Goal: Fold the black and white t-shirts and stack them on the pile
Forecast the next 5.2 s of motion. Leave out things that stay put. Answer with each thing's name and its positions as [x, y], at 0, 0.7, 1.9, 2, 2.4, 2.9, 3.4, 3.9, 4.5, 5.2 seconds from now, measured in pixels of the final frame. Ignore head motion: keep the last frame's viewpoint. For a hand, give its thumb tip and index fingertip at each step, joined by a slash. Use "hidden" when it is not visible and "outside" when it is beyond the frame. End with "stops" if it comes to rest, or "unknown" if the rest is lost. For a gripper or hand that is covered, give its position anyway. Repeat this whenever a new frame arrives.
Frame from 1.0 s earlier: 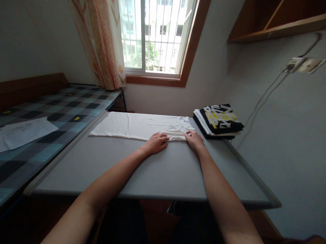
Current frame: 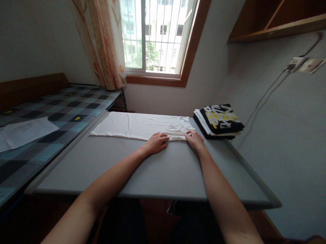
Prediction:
left hand: [167, 144]/[170, 140] [167, 144]/[171, 140] [167, 144]/[170, 140] [167, 144]/[170, 140] [167, 144]/[170, 141] [167, 144]/[170, 140] [167, 143]/[168, 135] [167, 140]/[164, 136] stops

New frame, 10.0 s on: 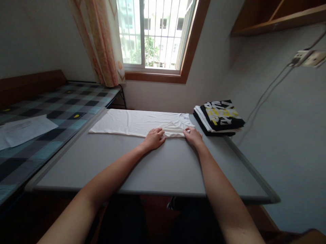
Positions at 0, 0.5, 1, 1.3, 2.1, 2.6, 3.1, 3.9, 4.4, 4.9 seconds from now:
right hand: [184, 132]/[185, 131] [184, 131]/[185, 131] [184, 132]/[184, 131] [183, 132]/[184, 131] [183, 132]/[184, 131] [183, 131]/[184, 131] [183, 132]/[184, 131] [186, 131]/[185, 132] [183, 129]/[182, 125] [170, 127]/[170, 126]

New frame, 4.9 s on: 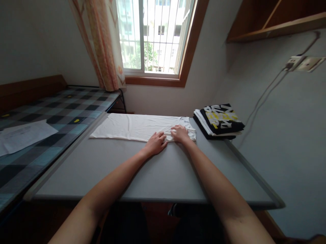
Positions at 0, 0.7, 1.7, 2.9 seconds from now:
left hand: [167, 142]/[167, 138] [167, 141]/[165, 134] [166, 141]/[168, 141] [122, 137]/[125, 138]
right hand: [171, 131]/[171, 130] [180, 129]/[179, 125] [173, 141]/[173, 141] [177, 138]/[174, 138]

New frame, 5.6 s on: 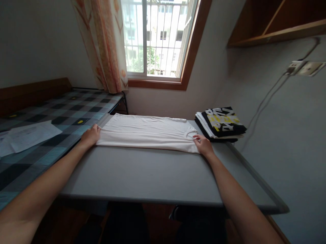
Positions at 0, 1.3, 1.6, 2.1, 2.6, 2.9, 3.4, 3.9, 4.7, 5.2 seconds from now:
left hand: [100, 128]/[98, 129] [163, 134]/[162, 135] [164, 135]/[163, 136] [169, 137]/[168, 135] [168, 134]/[170, 133] [160, 134]/[159, 133] [119, 132]/[117, 134] [116, 128]/[114, 129] [130, 138]/[129, 130] [128, 141]/[128, 133]
right hand: [195, 140]/[192, 138] [197, 140]/[197, 141] [195, 141]/[195, 141] [196, 141]/[195, 141] [196, 140]/[196, 139] [197, 140]/[196, 139] [197, 140]/[196, 140] [197, 140]/[196, 140] [176, 144]/[177, 137] [181, 145]/[182, 138]

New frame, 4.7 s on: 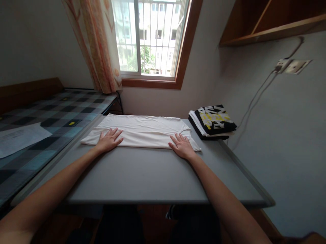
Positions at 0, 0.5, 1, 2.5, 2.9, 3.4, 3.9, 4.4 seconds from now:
white t-shirt: [143, 132] [142, 133] [143, 135] [142, 134] [142, 135] [140, 140] [138, 144] [139, 145]
left hand: [122, 138]/[122, 131] [120, 142]/[120, 134] [116, 141]/[116, 136] [117, 142]/[119, 135] [120, 144]/[120, 135] [115, 153]/[116, 142] [129, 143]/[128, 137] [136, 135]/[136, 133]
right hand: [169, 143]/[170, 136] [174, 144]/[175, 137] [180, 140]/[178, 138] [179, 141]/[177, 141] [171, 145]/[171, 137] [173, 154]/[172, 144] [170, 145]/[170, 143] [171, 122]/[171, 119]

